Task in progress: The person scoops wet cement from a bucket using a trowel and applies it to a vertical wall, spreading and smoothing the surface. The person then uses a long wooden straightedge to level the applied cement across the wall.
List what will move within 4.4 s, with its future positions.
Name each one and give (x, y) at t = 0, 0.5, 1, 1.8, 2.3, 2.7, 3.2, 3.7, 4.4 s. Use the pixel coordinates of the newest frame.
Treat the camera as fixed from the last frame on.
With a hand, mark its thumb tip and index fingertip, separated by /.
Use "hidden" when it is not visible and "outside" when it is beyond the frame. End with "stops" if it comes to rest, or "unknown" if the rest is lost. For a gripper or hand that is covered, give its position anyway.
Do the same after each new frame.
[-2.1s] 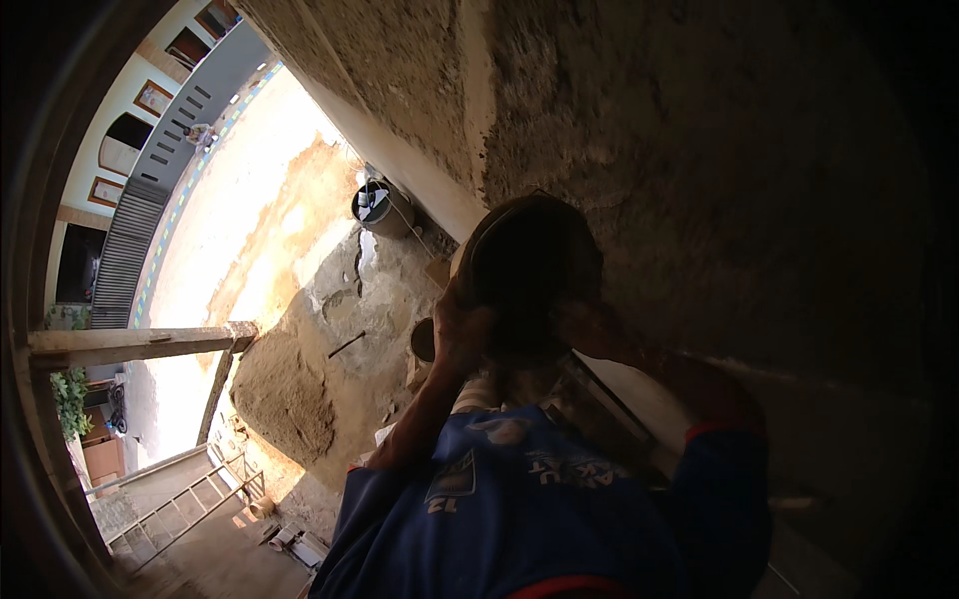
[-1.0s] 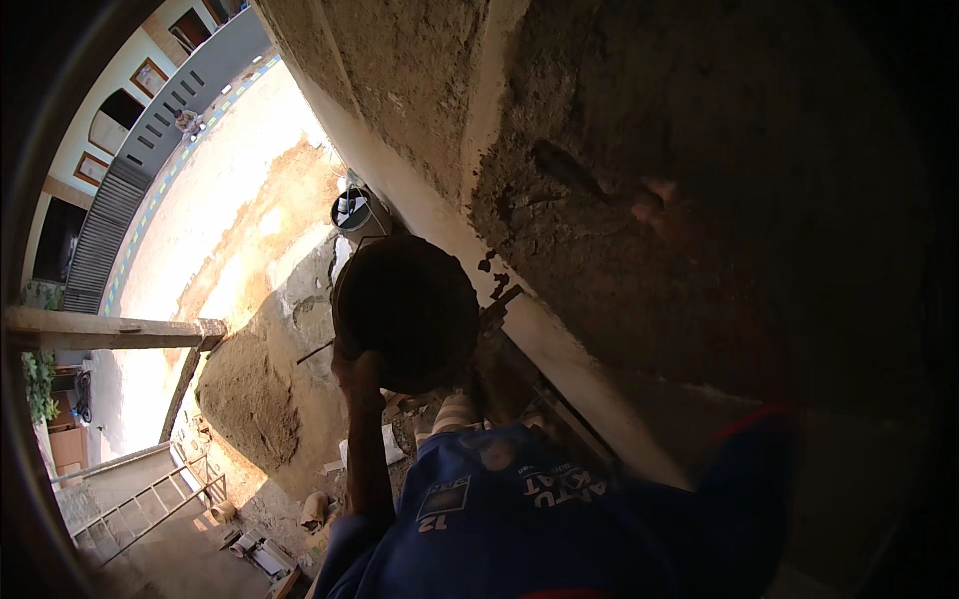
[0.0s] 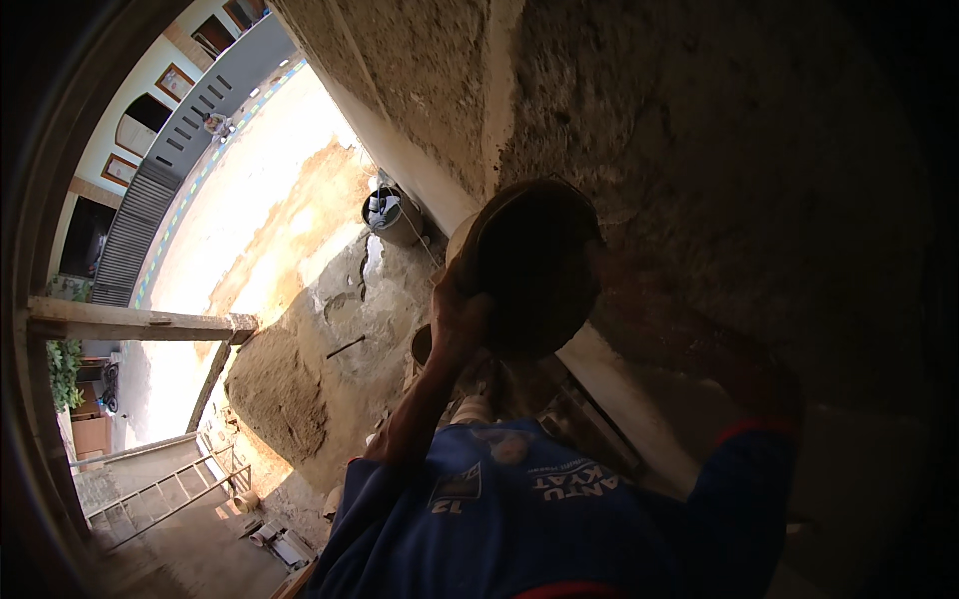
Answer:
dark cement-coated bucket: (526, 268) (535, 283) (504, 254) (434, 291) (448, 301) (423, 329) (427, 330) stops
trowel with wooden handle: hidden hidden hidden (597, 52) (570, 184) (565, 179) (588, 180) (563, 173) (544, 179)
left hand: (484, 302)/(478, 249) (495, 304)/(492, 257) (457, 291)/(445, 248) (397, 332)/(382, 302) (409, 344)/(397, 310) (393, 372)/(375, 339) (395, 374)/(383, 344) (404, 373)/(391, 342) (403, 372)/(388, 339)
right hand: (605, 258)/(611, 257) (566, 319)/(560, 307) (571, 285)/(567, 273) (651, 58)/(661, 36) (615, 205)/(623, 176) (582, 211)/(597, 193) (594, 220)/(608, 198) (584, 199)/(594, 182) (567, 215)/(577, 190)

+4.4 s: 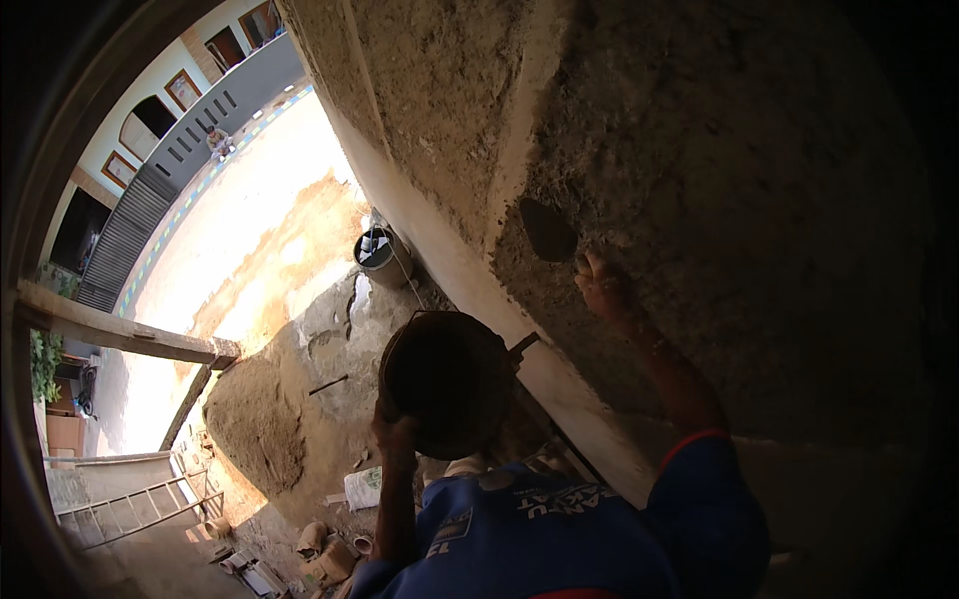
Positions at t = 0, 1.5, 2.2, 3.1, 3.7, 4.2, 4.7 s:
dark cement-coated bucket: (445, 383) (565, 336) (577, 373) (494, 443) (578, 441) (601, 439) (608, 430)
trowel with wooden handle: (560, 243) hidden hidden (734, 294) (611, 409) (601, 439) hidden
left hand: (416, 422)/(401, 390) (519, 362)/(519, 312) (533, 413)/(523, 369) (480, 486)/(454, 463) (548, 484)/(529, 454) (551, 472)/(542, 431) (565, 456)/(559, 412)
right hand: (580, 278)/(590, 255) (610, 341)/(610, 322) (608, 415)/(603, 398) (749, 332)/(758, 304) (643, 446)/(635, 417) (647, 439)/(631, 426) (664, 439)/(655, 419)

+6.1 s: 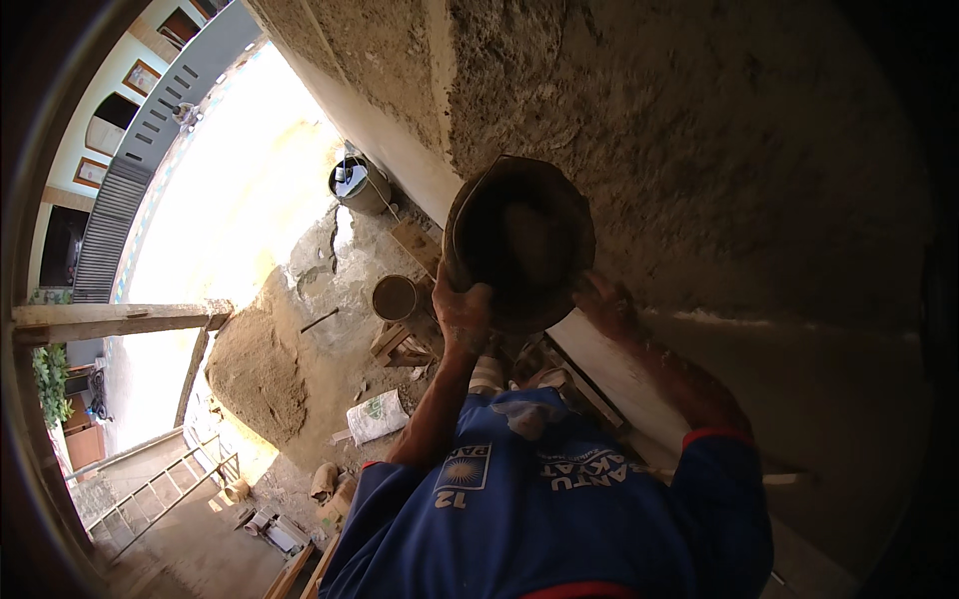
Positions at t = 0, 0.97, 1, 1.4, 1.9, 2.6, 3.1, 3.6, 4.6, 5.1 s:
dark cement-coated bucket: (518, 243) (452, 356) (457, 354) (534, 319) (484, 333) (466, 343) (451, 396) (471, 394) (615, 332) (627, 329)
trowel with wooden handle: (539, 252) (684, 182) (674, 194) (579, 332) (567, 181) (650, 126) (556, 399) (666, 255) hidden hidden
left hand: (481, 286)/(462, 257) (442, 396)/(418, 380) (446, 395)/(422, 378) (505, 372)/(477, 340) (469, 382)/(441, 356) (450, 393)/(425, 369) (449, 445)/(422, 428) (464, 441)/(436, 423) (552, 376)/(542, 319) (576, 363)/(561, 314)
right hand: (574, 299)/(582, 274) (707, 210)/(713, 181) (704, 227)/(708, 197) (621, 366)/(616, 333) (595, 208)/(604, 179) (676, 172)/(690, 147) (634, 385)/(616, 354) (696, 289)/(690, 269) (663, 331)/(651, 316) (660, 335)/(654, 319)

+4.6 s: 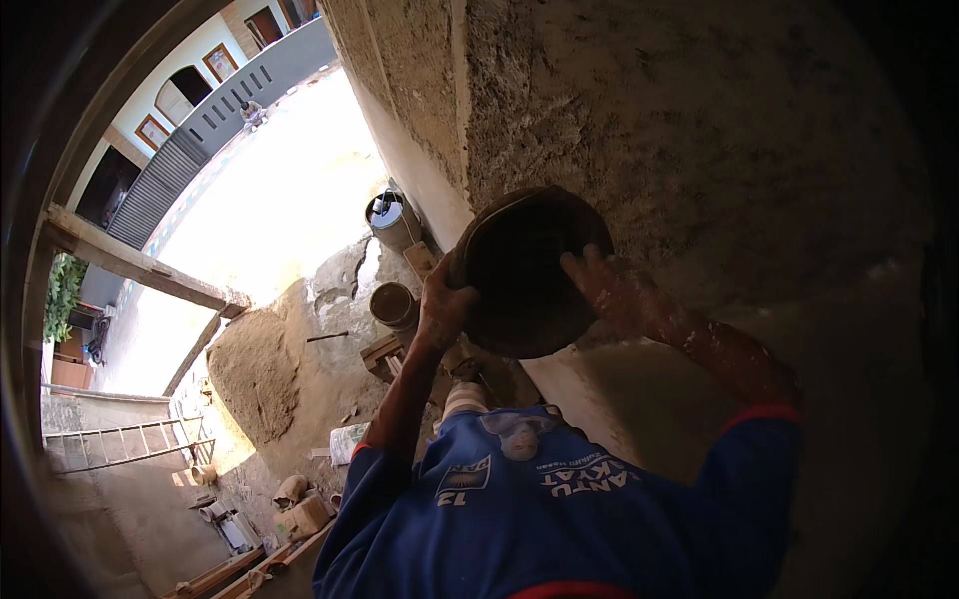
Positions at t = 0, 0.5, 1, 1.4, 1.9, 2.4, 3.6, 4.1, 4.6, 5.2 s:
dark cement-coated bucket: (533, 271) (552, 282) (550, 291) (541, 290) (553, 288) (555, 294) (520, 287) (412, 332) (409, 342) (428, 338)
trowel with wooden handle: hidden hidden hidden hidden hidden hidden hidden (500, 361) (711, 226) (590, 240)
left hand: (471, 294)/(473, 250) (499, 298)/(495, 260) (503, 313)/(498, 275) (498, 319)/(493, 281) (505, 311)/(498, 270) (521, 312)/(520, 268) (483, 325)/(465, 290) (397, 374)/(379, 358) (392, 378)/(375, 363) (402, 380)/(384, 358)
right hand: (591, 294)/(577, 273) (591, 302)/(584, 283) (582, 317)/(575, 297) (599, 315)/(596, 299) (597, 315)/(601, 301) (580, 335)/(578, 320) (585, 339)/(588, 319) (578, 368)/(561, 333) (738, 267)/(744, 243) (601, 270)/(614, 255)

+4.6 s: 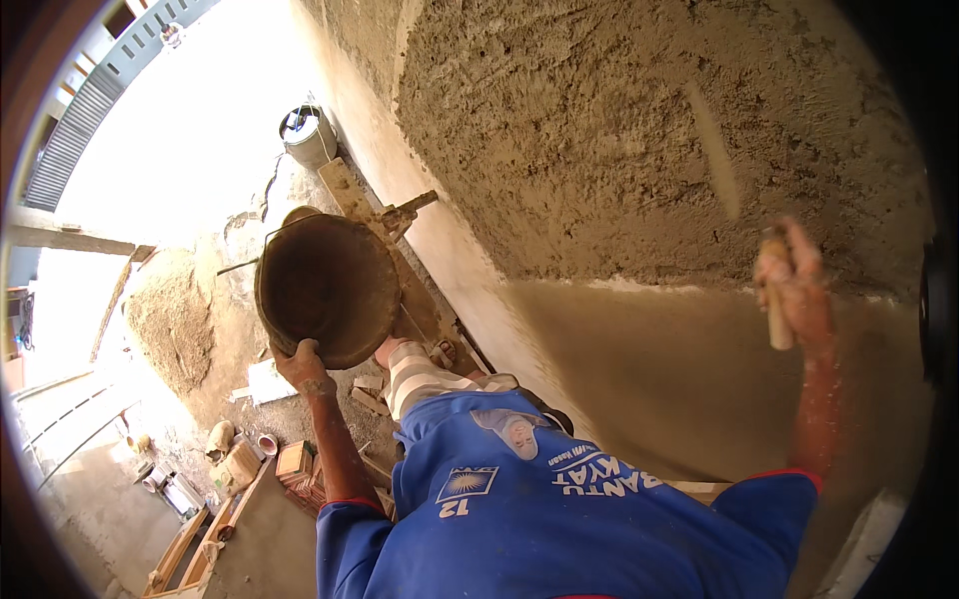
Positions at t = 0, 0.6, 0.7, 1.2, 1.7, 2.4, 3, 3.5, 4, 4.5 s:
dark cement-coated bucket: (327, 291) (351, 287) (343, 292) (358, 279) (337, 300) (384, 281) (479, 224) (535, 213) (566, 177) (559, 166)
trowel with wooden handle: (731, 198) (550, 171) (562, 177) (667, 186) (440, 368) (496, 328) hidden hidden hidden hidden
left hand: (309, 339)/(288, 320) (322, 345)/(297, 316) (317, 349)/(292, 321) (330, 333)/(307, 305) (319, 363)/(296, 339) (355, 342)/(329, 311) (413, 271)/(406, 206) (457, 227)/(457, 158) (489, 218)/(474, 144) (473, 215)/(455, 144)
right hand: (759, 256)/(762, 227) (560, 207)/(576, 191) (573, 212)/(589, 197) (676, 238)/(697, 219) (550, 349)/(525, 299) (561, 348)/(548, 321) (511, 282)/(495, 256) (591, 274)/(573, 246) (574, 258)/(570, 218) (590, 247)/(588, 212)

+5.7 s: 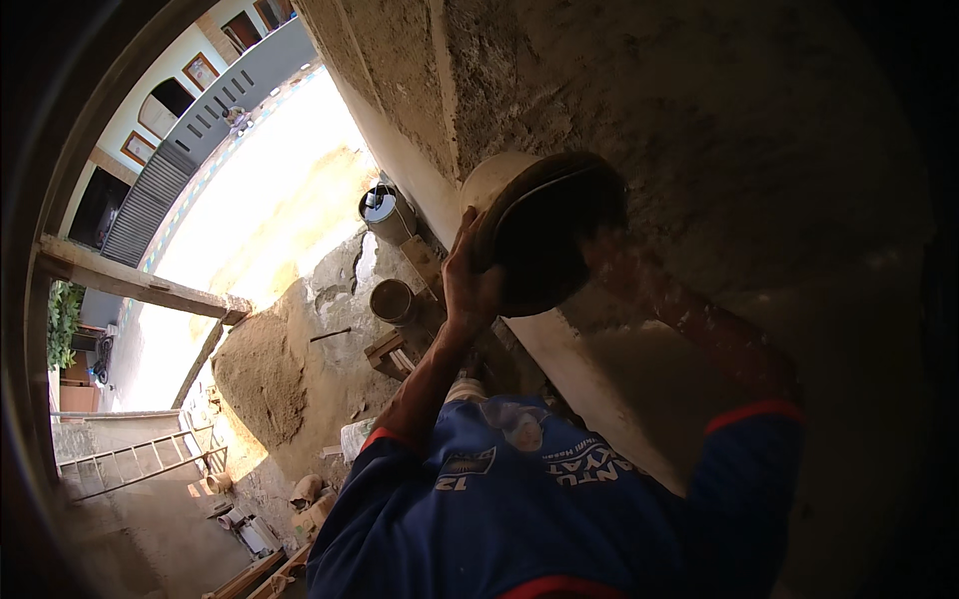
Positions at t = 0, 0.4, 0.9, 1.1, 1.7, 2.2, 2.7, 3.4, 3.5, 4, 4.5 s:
dark cement-coated bucket: (544, 229) (539, 260) (503, 263) (455, 280) (409, 348) (456, 318) (500, 278) (545, 258) (547, 250) (557, 240) (557, 257)
trowel with wooden handle: hidden hidden (529, 308) (564, 292) (584, 309) (691, 308) (533, 280) hidden hidden hidden (583, 302)
left hand: (491, 268)/(482, 215) (496, 263)/(490, 224) (461, 281)/(450, 251) (418, 310)/(402, 284) (387, 383)/(368, 364) (428, 356)/(410, 334) (460, 334)/(440, 301) (499, 285)/(490, 232) (498, 280)/(487, 227) (492, 283)/(481, 231) (498, 276)/(488, 226)
right hand: (611, 236)/(585, 229) (564, 313)/(558, 296) (583, 331)/(583, 307) (610, 319)/(610, 288) (662, 299)/(652, 275) (692, 317)/(697, 286) (554, 322)/(550, 298) (619, 273)/(609, 250) (608, 280)/(600, 259) (625, 287)/(620, 260) (594, 319)/(579, 321)

